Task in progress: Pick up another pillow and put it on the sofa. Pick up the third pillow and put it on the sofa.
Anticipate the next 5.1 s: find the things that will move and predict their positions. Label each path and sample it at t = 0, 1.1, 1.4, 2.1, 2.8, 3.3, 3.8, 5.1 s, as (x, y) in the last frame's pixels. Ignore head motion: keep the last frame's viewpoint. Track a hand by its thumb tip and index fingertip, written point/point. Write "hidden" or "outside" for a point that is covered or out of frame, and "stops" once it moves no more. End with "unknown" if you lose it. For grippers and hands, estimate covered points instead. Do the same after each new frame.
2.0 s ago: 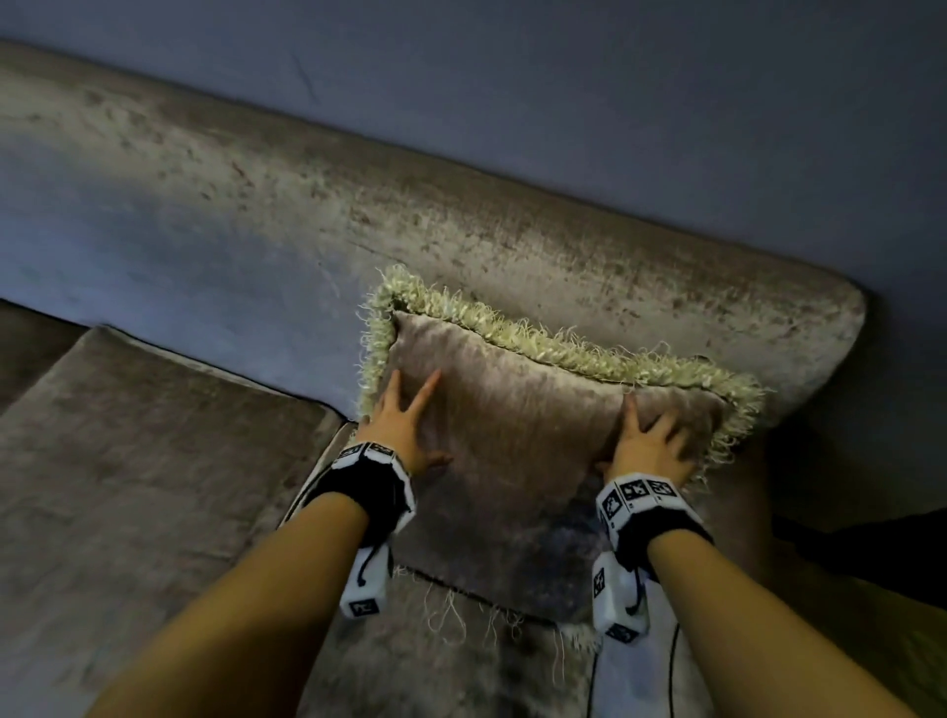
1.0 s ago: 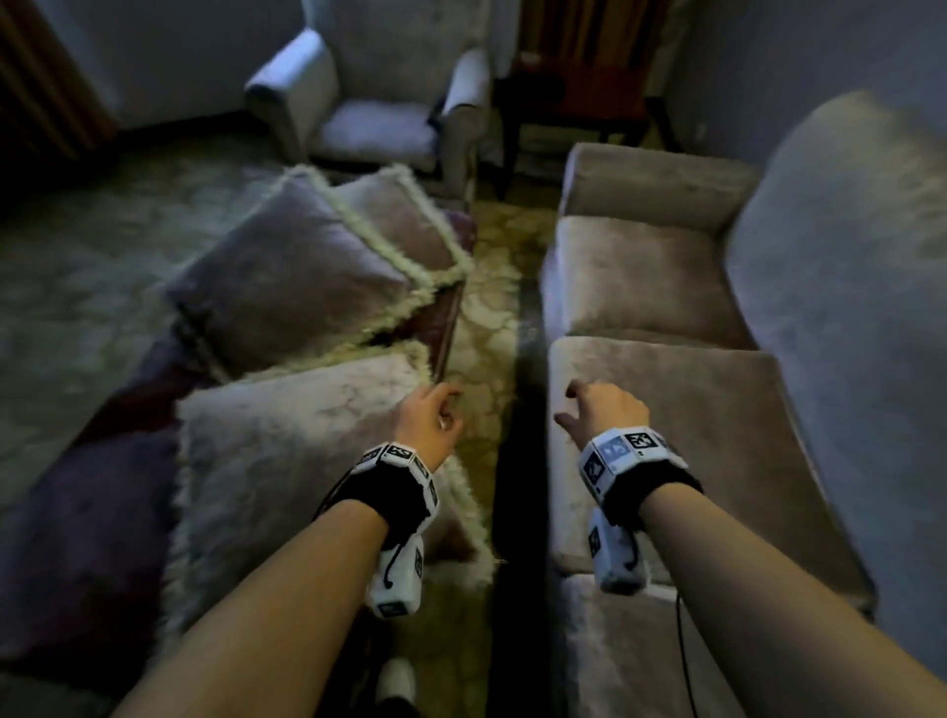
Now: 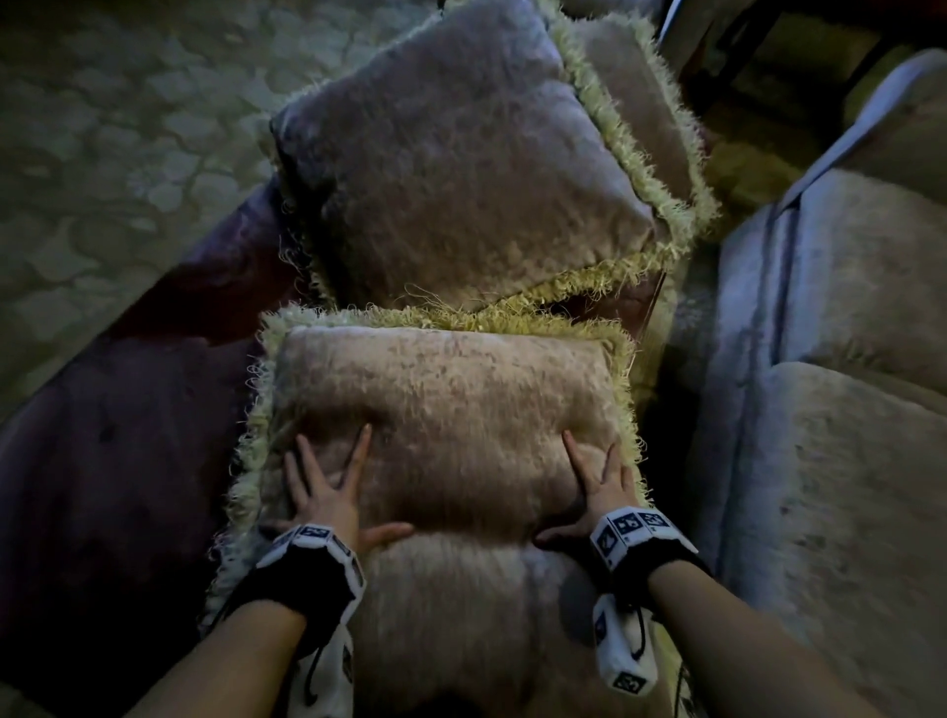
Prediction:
taupe velvet fringed pillow: (444, 526) outside outside outside outside stops
left hand: (413, 522)/(356, 423) (861, 537)/(795, 367) outside outside outside outside (598, 102)/(572, 25) (407, 196)/(326, 160)
right hand: (539, 540)/(566, 429) outside outside outside outside outside (691, 84)/outside (517, 173)/(510, 97)

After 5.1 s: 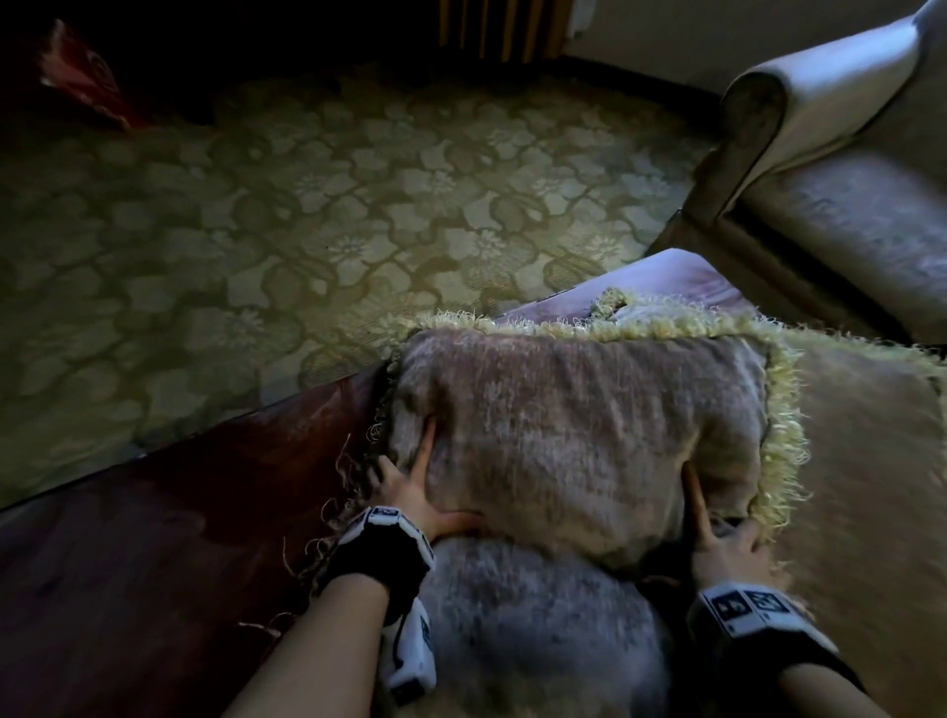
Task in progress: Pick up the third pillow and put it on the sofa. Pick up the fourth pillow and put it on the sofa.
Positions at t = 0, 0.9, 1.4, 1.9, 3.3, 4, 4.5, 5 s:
taupe velvet fringed pillow: (570, 518) outside hidden hidden hidden hidden hidden hidden
taupe velvet fringed pillow: (866, 489) (866, 489) (866, 489) (866, 489) (866, 489) (866, 489) (738, 498) (728, 497)
left hand: (485, 513)/(425, 415) outside unknown
right hand: (648, 560)/(690, 460) outside unknown

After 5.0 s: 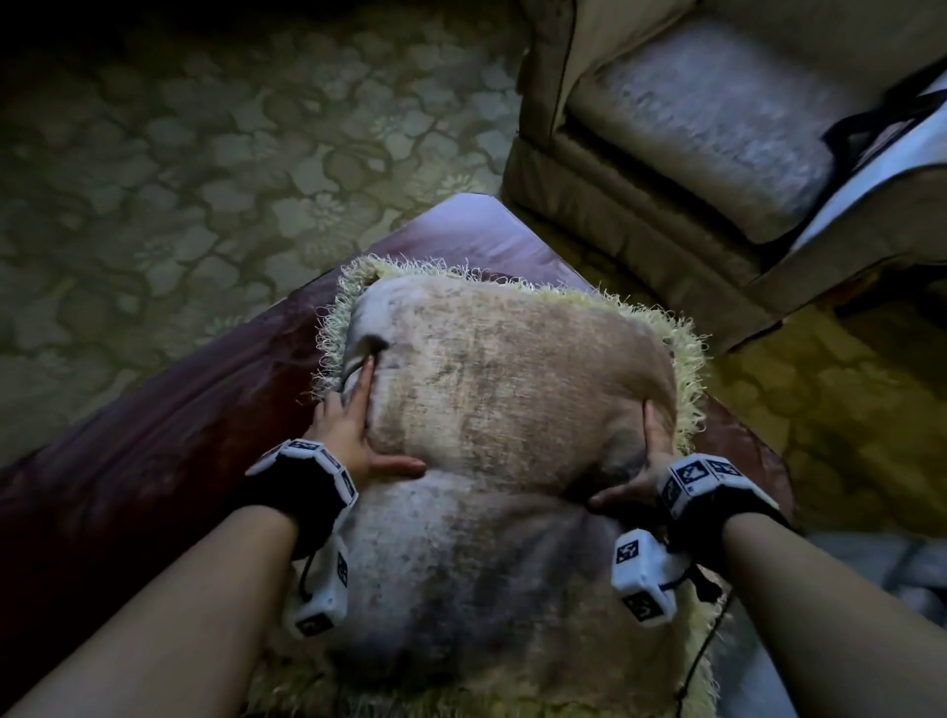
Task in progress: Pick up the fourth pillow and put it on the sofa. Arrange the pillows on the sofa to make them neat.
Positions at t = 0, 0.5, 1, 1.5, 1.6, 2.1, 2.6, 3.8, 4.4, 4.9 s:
taupe velvet fringed pillow: (496, 489) (688, 475) outside outside outside outside outside outside outside outside
left hand: (424, 465)/(366, 353) (692, 429)/(596, 239) outside unknown
right hand: (591, 504)/(653, 401) (803, 526)/(901, 427) unknown

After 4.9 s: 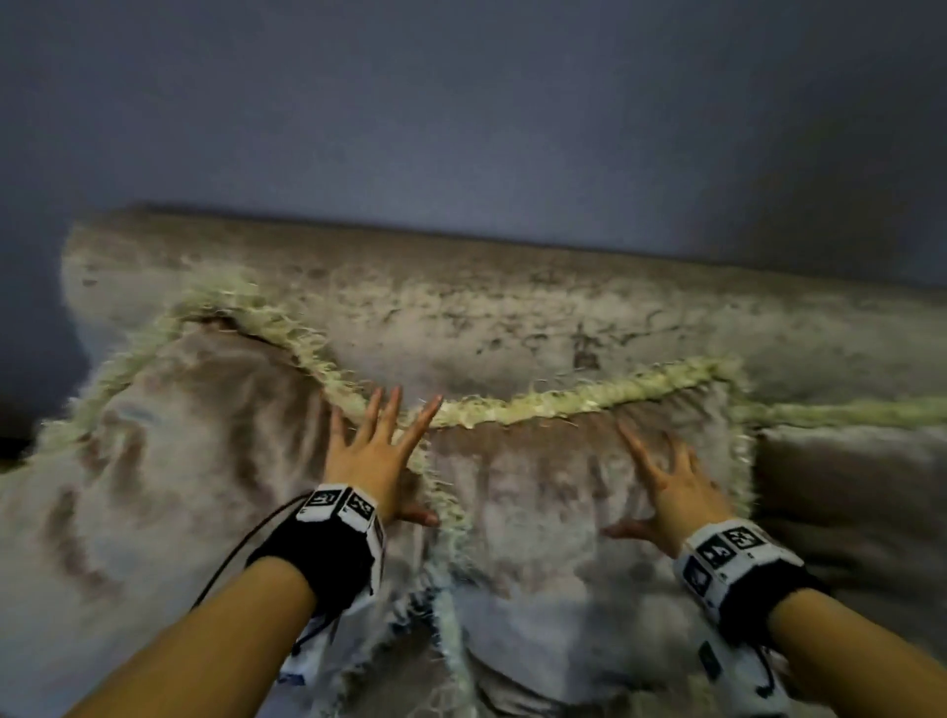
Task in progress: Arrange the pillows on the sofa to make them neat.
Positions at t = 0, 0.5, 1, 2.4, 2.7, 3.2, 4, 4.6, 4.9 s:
taupe velvet fringed pillow: (858, 526) (858, 526) (858, 526) (858, 526) (858, 526) (858, 526) (851, 536) (868, 562) (901, 563)
taupe velvet fringed pillow: (577, 540) (609, 525) (621, 560) (564, 496) (552, 503) stops
left hand: (445, 516)/(435, 387) (607, 502)/(604, 403) (635, 532)/(619, 424) (585, 500)/(575, 421) (743, 472)/(732, 396) outside (902, 511)/(931, 435) outside outside
right hand: (601, 525)/(623, 410) (685, 524)/(718, 436) (697, 551)/(710, 464) (681, 505)/(652, 438) (878, 550)/(876, 462) outside outside outside outside

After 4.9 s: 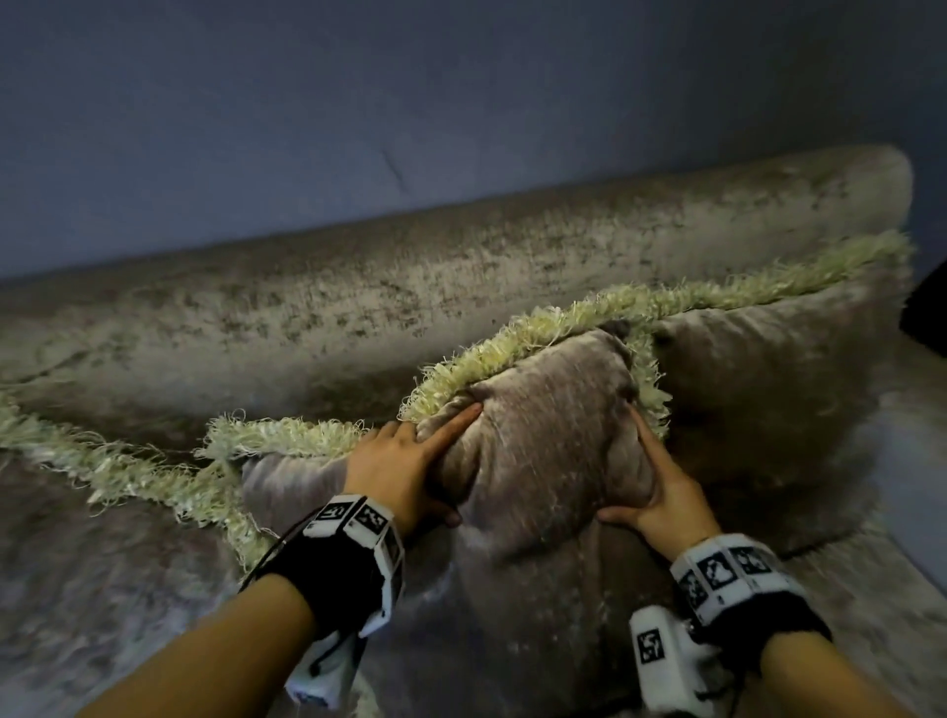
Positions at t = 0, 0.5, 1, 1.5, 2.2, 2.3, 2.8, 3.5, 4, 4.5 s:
taupe velvet fringed pillow: (777, 407) (777, 407) (777, 407) (777, 407) (777, 407) (778, 395) (760, 407) outside (809, 398) (793, 414)
taupe velvet fringed pillow: (496, 533) (475, 447) (478, 469) stops
left hand: (467, 510)/(474, 391) (385, 442)/(337, 321) (425, 489)/(409, 383) (566, 436)/(549, 296) (819, 373)/(825, 286) (800, 375)/(808, 289) (791, 384)/(783, 310) outside/(923, 181) (773, 362)/(753, 275) (758, 404)/(728, 335)
right hand: (594, 514)/(624, 402) (541, 382)/(538, 257) (511, 456)/(509, 352) (701, 474)/(698, 348) (894, 416)/(913, 332) (871, 406)/(893, 327) (839, 405)/(860, 354) outside (874, 353)/(867, 250) (837, 384)/(818, 296)

